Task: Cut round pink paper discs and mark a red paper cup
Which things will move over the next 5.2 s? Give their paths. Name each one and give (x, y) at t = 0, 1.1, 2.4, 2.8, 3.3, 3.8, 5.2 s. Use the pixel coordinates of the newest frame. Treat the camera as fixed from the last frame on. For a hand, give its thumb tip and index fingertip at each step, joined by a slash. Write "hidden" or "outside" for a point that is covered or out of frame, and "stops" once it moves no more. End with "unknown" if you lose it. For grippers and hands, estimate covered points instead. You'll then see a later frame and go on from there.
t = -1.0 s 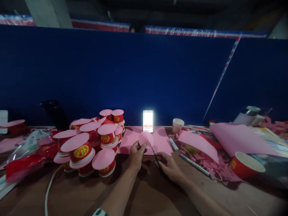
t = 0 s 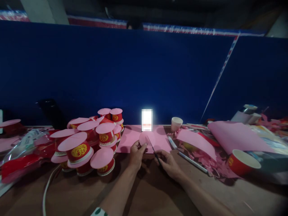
left hand: (147, 143)/(146, 142) (142, 141)/(143, 142) (142, 141)/(142, 144) (142, 141)/(141, 144) (141, 141)/(139, 143) unknown

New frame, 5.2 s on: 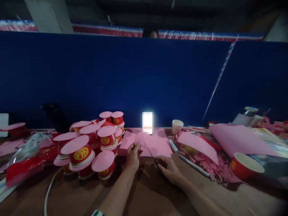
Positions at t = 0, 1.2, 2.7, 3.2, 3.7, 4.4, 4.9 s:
pink paper disc: (142, 141) (147, 143) (150, 146) stops
left hand: (140, 143)/(138, 144) (144, 144)/(142, 148) (148, 146)/(147, 150) stops

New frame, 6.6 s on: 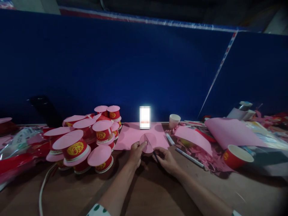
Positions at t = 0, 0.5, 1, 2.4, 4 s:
pink paper disc: (148, 143) (148, 143) (148, 144) (150, 147) (144, 150)
black scissors: (155, 155) (155, 154) (155, 155) (173, 166) (182, 168)
left hand: (147, 141)/(147, 143) (147, 141)/(148, 143) (148, 142)/(147, 145) (146, 144)/(143, 137) (144, 149)/(142, 143)
right hand: (153, 155)/(151, 151) (152, 156)/(151, 152) (152, 156)/(151, 153) (179, 172)/(176, 167) (191, 174)/(187, 166)

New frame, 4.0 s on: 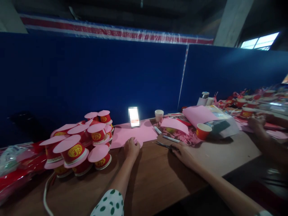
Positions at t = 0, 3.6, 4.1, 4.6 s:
pink paper disc: (138, 143) (145, 149) stops
red paper cup with gold emblem: hidden (159, 111) (151, 109) (138, 133)
left hand: (137, 142)/(135, 138) (137, 137)/(139, 138) (138, 136)/(135, 133) (140, 137)/(134, 131)
right hand: (175, 150)/(172, 145) (159, 112)/(161, 112) (156, 110)/(156, 111) unknown

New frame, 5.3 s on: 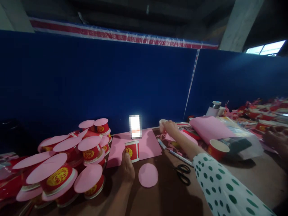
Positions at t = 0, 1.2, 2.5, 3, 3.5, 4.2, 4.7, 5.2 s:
stack of paper cups: (163, 126) (160, 130) (156, 194) (162, 154) (163, 126) stops
left hand: (126, 154)/(127, 148) (129, 151)/(132, 150) (130, 152)/(132, 150) (127, 152)/(131, 149) (127, 152)/(131, 151) (127, 151)/(132, 153) stops
right hand: (165, 128)/(163, 125) (163, 122)/(166, 125) outside/(162, 184) (172, 164)/(168, 145) (162, 125)/(165, 116) (162, 122)/(165, 117) (174, 170)/(166, 161) (160, 186)/(155, 180)

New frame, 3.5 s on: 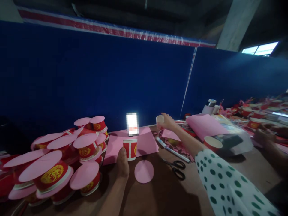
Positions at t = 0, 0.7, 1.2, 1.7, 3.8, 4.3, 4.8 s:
pink paper disc: (144, 172) (144, 172) (144, 172) (145, 173) (149, 146) stops
long white marker pen: (178, 155) (178, 155) (178, 155) (178, 155) (173, 151) (172, 152) (155, 160)
right hand: (159, 122)/(162, 113) (159, 119)/(162, 115) (170, 165)/(163, 157) (156, 180)/(152, 175) (171, 152)/(168, 146) (174, 152)/(170, 147) (151, 153)/(150, 156)

